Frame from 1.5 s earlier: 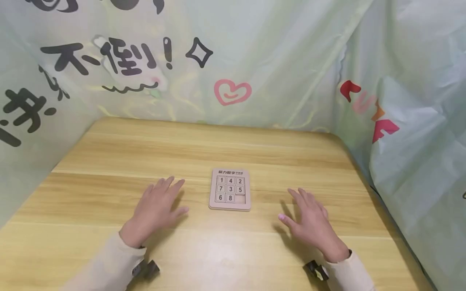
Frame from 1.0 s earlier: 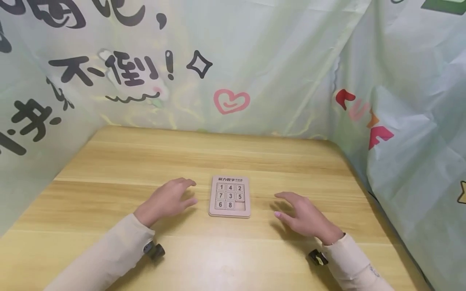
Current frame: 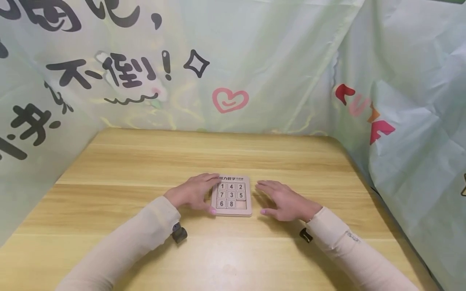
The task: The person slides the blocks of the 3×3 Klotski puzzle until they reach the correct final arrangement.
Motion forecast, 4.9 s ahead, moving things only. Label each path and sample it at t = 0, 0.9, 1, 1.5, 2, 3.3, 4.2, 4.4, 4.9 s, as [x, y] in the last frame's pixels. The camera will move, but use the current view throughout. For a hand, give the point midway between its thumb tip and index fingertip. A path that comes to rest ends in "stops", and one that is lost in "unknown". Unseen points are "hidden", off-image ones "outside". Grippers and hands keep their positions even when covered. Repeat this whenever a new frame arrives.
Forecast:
right hand: [262, 199] [254, 202] [254, 203] [252, 204] [251, 206] [249, 204] [250, 207] stops

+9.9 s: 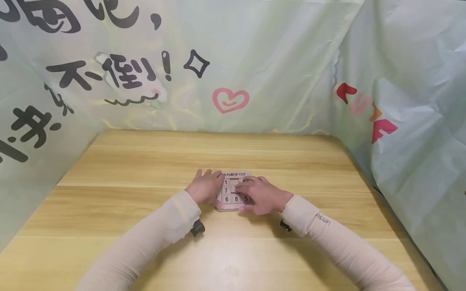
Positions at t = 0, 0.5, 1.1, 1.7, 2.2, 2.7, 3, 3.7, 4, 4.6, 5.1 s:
wooden tile number 3: [236, 188] [235, 182] [235, 182] [235, 182] [235, 182] [227, 183] stops
wooden tile number 7: [226, 191] [227, 190] [236, 190] stops
right hand: [240, 201] [233, 202] [241, 201] [233, 199] [239, 195] [232, 196] [242, 194] [241, 196] [247, 200] [246, 197] [241, 202]

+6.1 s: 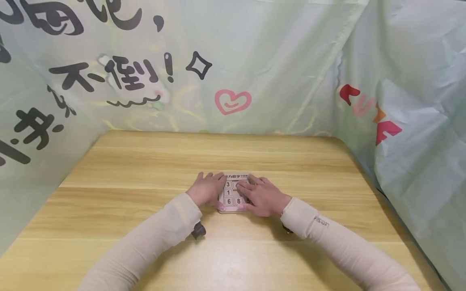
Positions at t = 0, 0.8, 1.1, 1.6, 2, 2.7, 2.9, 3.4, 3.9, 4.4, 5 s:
wooden tile number 4: [237, 187] [238, 191] [238, 193] [238, 193] [238, 193] [238, 193] [238, 193] [238, 193] [238, 192] [247, 192] hidden

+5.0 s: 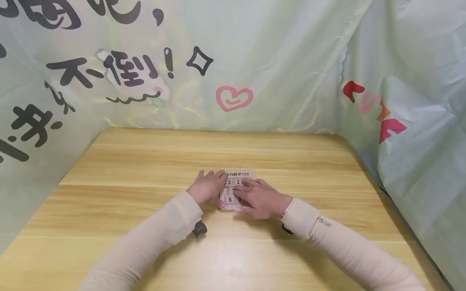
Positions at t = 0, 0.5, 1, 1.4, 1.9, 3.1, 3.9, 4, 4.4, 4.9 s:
wooden tile number 1: [232, 191] [235, 191] [237, 191] [239, 191] hidden [239, 183] stops
right hand: [238, 201] [237, 197] [233, 201] [241, 195] [235, 196] [244, 197] [247, 198] [250, 194] [250, 199] [243, 194]

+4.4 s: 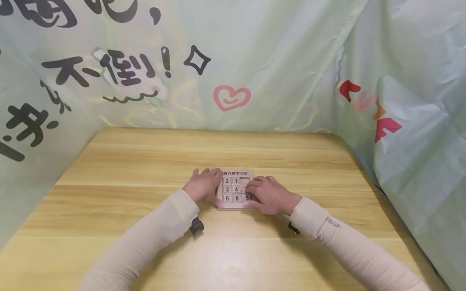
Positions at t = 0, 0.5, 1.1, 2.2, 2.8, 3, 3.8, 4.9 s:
wooden tile number 3: [227, 189] [227, 189] [227, 189] [236, 189] stops
wooden tile number 4: [237, 189] [237, 189] [236, 190] [236, 181] [236, 181] [235, 181] [227, 181] [227, 181]
right hand: [248, 198] [241, 193] [243, 198] [239, 197] [234, 199] [236, 193] [247, 191] [248, 199]

